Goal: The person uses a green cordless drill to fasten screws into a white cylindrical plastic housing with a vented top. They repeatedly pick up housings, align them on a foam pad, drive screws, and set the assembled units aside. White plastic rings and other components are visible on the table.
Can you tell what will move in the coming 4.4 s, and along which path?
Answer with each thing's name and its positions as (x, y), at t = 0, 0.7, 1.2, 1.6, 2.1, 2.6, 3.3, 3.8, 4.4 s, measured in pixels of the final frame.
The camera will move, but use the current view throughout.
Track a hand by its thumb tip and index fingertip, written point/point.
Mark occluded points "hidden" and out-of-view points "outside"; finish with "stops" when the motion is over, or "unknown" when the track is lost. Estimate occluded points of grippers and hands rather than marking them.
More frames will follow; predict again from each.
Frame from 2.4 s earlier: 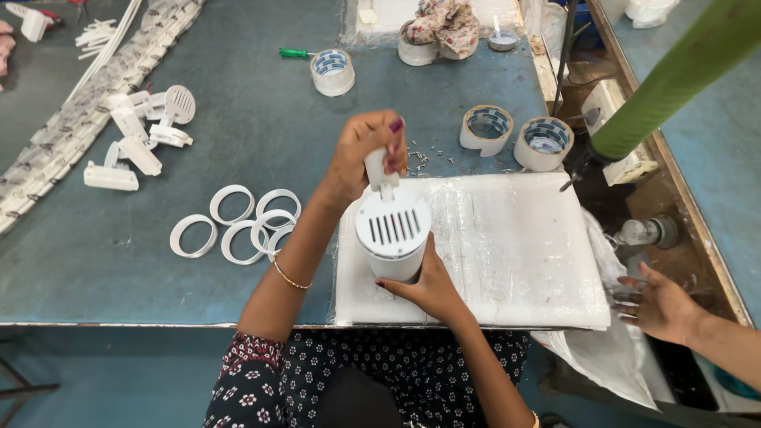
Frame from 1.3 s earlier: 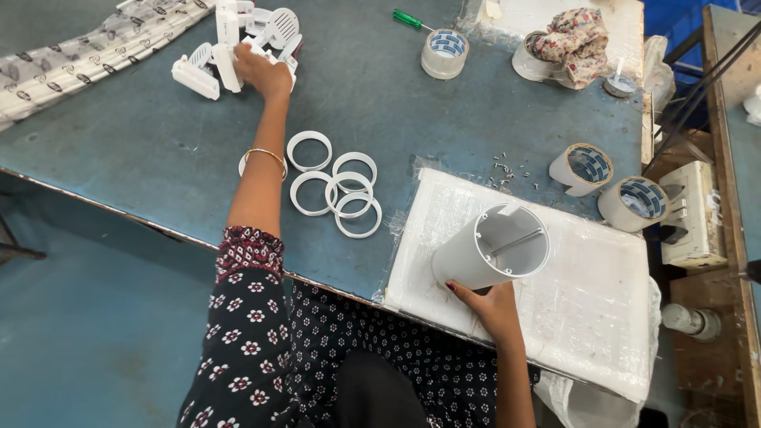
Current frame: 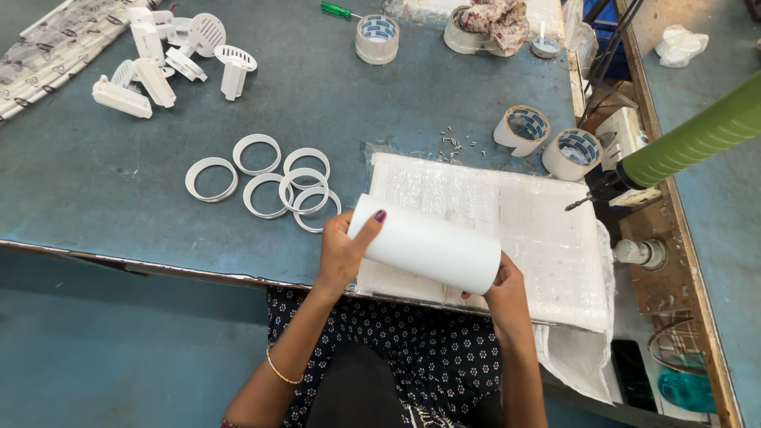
white cylindrical housing: (426, 245) (404, 236) (391, 228) (390, 199) (401, 178) (380, 172) (367, 165) (380, 159) (402, 171)
white plastic ring: hidden hidden hidden hidden hidden hidden (425, 178) (438, 170) (457, 183)
left hand: (380, 217)/(388, 225) (361, 205)/(368, 225) (350, 199)/(358, 214) (356, 174)/(362, 190) (362, 161)/(372, 169) (338, 149)/(350, 160) (332, 146)/(344, 157) (339, 135)/(350, 146) (366, 144)/(375, 154)
right hand: (467, 271)/(471, 248) (447, 249)/(458, 232) (446, 227)/(447, 211) (439, 198)/(442, 185) (451, 176)/(457, 163) (429, 166)/(444, 153) (421, 156)/(424, 146) (423, 161)/(433, 143) (456, 169)/(459, 157)

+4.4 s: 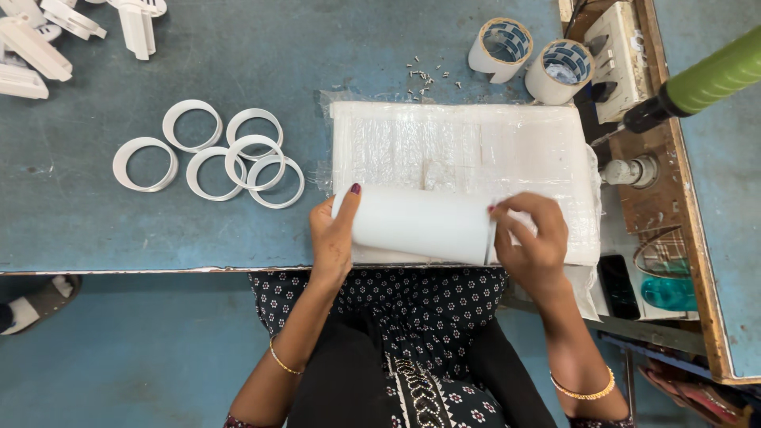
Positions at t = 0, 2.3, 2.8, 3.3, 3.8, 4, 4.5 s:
white cylindrical housing: (414, 224) (417, 9) (336, 7) stops
white cylindrical housing: hidden hidden hidden hidden outside (673, 303) (344, 239)
white plastic ring: (495, 234) (406, 182) (251, 160) (194, 146) (180, 132) stops
white plastic ring: (191, 125) (191, 125) (135, 155) (116, 153) (97, 151) (89, 150) (89, 150)
white plastic ring: (216, 174) (216, 174) (155, 207) hidden hidden hidden (99, 201)
white plastic ring: (254, 133) (254, 133) (196, 160) (137, 133) (126, 127) (129, 125) (135, 121)
white plastic ring: (254, 162) (254, 162) (197, 186) (156, 174) (111, 160) (119, 152) (119, 152)
white plastic ring: (276, 181) (276, 181) (228, 208) (185, 193) (137, 177) (144, 169) (144, 169)
left hand: (354, 190)/(370, 197) (392, 133)/(384, 86) (249, 246)/(237, 199) (193, 197)/(191, 183) (165, 193)/(146, 171) (262, 232)/(250, 203) (365, 268)/(330, 208)
right hand: (495, 219)/(499, 205) (415, 209)/(419, 190) (249, 205)/(261, 167) unknown

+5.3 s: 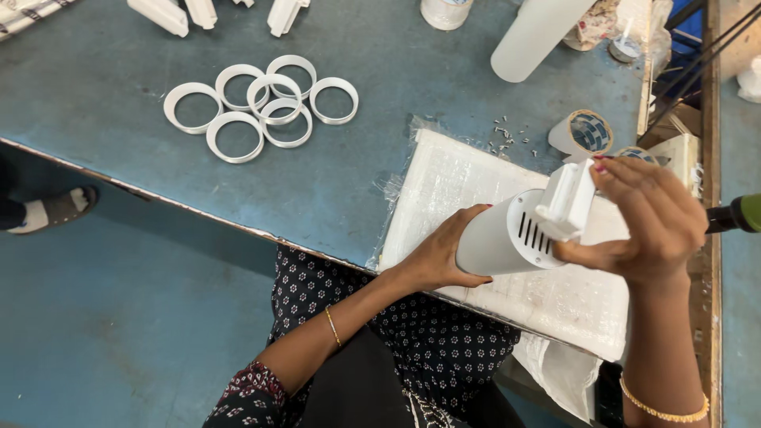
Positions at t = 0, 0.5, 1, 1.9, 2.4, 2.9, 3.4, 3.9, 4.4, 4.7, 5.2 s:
white cylindrical housing: (502, 237) (491, 241) (477, 242) (457, 242) (457, 245) (435, 266) (436, 262) (437, 260) (429, 262) (422, 272) (411, 274)
white vented cap with bracket: (553, 214) (525, 209) (507, 216) (481, 217) (482, 218) (450, 254) (446, 259) (443, 251) (433, 261) (420, 269) (416, 269)
green electric screwdriver: (737, 215) (737, 215) (722, 202) (691, 175) (697, 187) (708, 179) (633, 119) (611, 122) (592, 138) (620, 151) (616, 253)
left hand: (486, 286)/(488, 208) (468, 294)/(469, 216) (456, 295)/(456, 218) (436, 295)/(437, 219) (436, 294)/(438, 221) (417, 285)/(432, 210) (434, 263)/(448, 220) (435, 260)/(447, 217) (425, 266)/(438, 224) (418, 273)/(427, 227) (418, 241)/(407, 235)
right hand: (546, 227)/(597, 171) (541, 169)/(541, 170) unknown

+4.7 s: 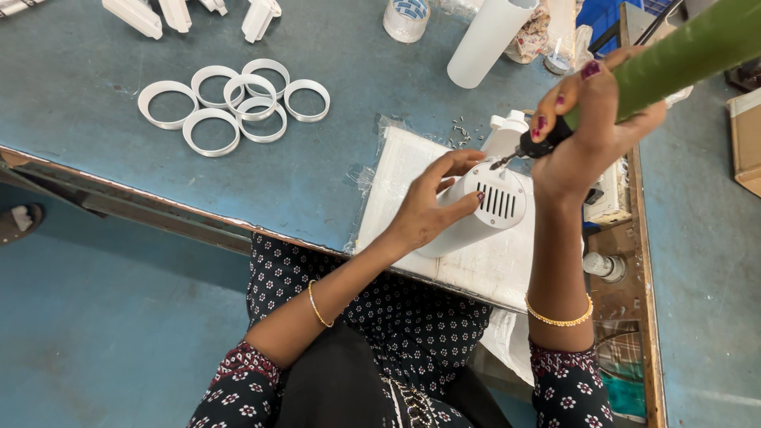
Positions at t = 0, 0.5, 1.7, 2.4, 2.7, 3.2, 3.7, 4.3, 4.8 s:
white vented cap with bracket: (497, 181) (497, 177) (491, 162) (488, 180) (492, 182) (500, 189) (494, 178) (489, 173) (494, 178)
green electric screwdriver: (648, 74) (654, 150) (639, 170) (627, 161) (635, 174) (698, 134) (687, 118) (670, 122) (687, 122)
left hand: (480, 200)/(483, 161) (481, 170)/(469, 167) (504, 67)/(503, 78) (542, 99)/(531, 125) (548, 97)/(534, 124) (547, 104)/(536, 129) (541, 96)/(529, 123) stops
right hand: (589, 73)/(589, 80) (598, 139)/(606, 143) (588, 148)/(621, 134) (574, 144)/(598, 137) (578, 151)/(598, 150) (652, 117)/(660, 120) (635, 107)/(637, 112) (612, 108)/(623, 110) (658, 100)/(661, 107)

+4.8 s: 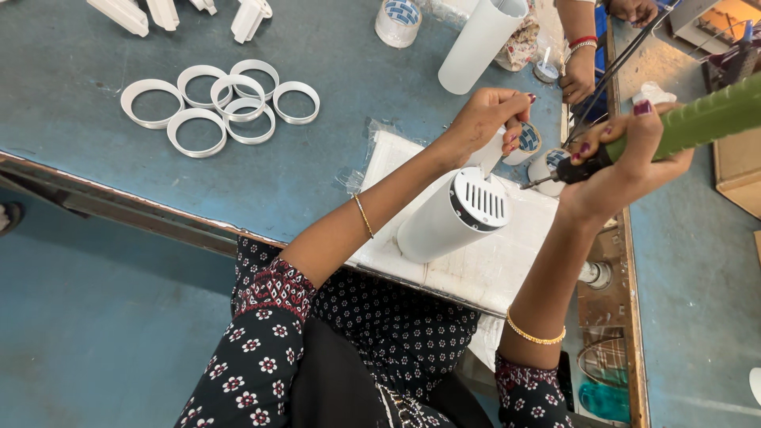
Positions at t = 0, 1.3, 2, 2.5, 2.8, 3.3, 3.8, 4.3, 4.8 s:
white vented cap with bracket: (484, 182) (476, 179) (478, 184) (476, 184) (482, 173) (498, 172) (503, 118) (472, 135) (486, 132)
green electric screwdriver: (672, 131) (697, 185) (697, 118) (688, 119) (710, 129) (742, 172) (687, 171) stops
left hand: (530, 99)/(519, 124) (511, 91)/(503, 112) (519, 96)/(511, 121) (514, 97)/(507, 119) (514, 91)/(508, 111) (542, 78)/(535, 100) (554, 10)/(539, 37) (492, 106)/(492, 95) (486, 123)/(482, 121)
right hand: (644, 108)/(647, 115) (671, 161)/(724, 165) (635, 98)/(635, 110) (628, 98)/(630, 106) (678, 94)/(683, 95) (699, 154)/(724, 143) (547, 109)/(501, 98) (486, 112)/(466, 112) (498, 126)/(478, 114)

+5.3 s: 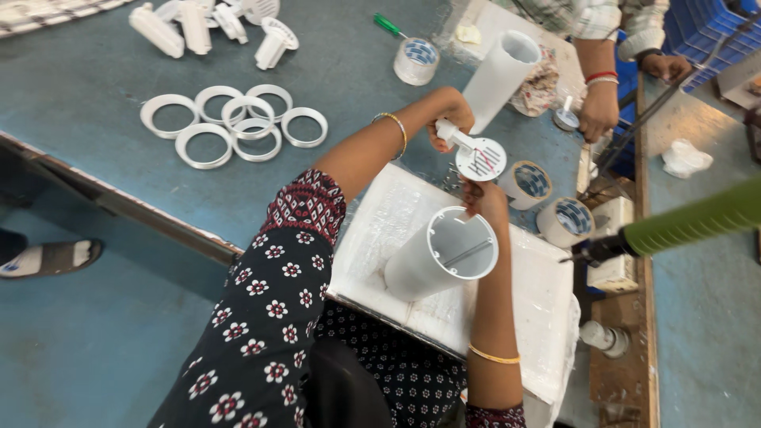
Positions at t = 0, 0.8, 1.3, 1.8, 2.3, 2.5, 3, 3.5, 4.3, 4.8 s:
white cylindrical housing: (440, 254) (440, 254) (440, 254) (432, 268) (395, 245) (392, 233) (402, 291) (403, 287) (396, 285) (390, 279)
white vented cap with bracket: (473, 152) (258, 1) (254, 22) (216, 38) stops
left hand: (461, 148)/(454, 148) outside outside (446, 273)/(431, 241) (368, 279)/(346, 249) (357, 241)/(329, 234) (339, 251)/(345, 261) (336, 232)/(343, 255) (335, 237)/(342, 257) (329, 232)/(337, 252)
right hand: (475, 164)/(459, 167) (447, 166)/(450, 163) (454, 157)/(456, 157) (465, 167)/(464, 169) (431, 278)/(421, 271) (418, 286)/(409, 276) (425, 310)/(433, 292) (434, 290)/(453, 272) (431, 290)/(454, 277) (437, 285)/(451, 275)

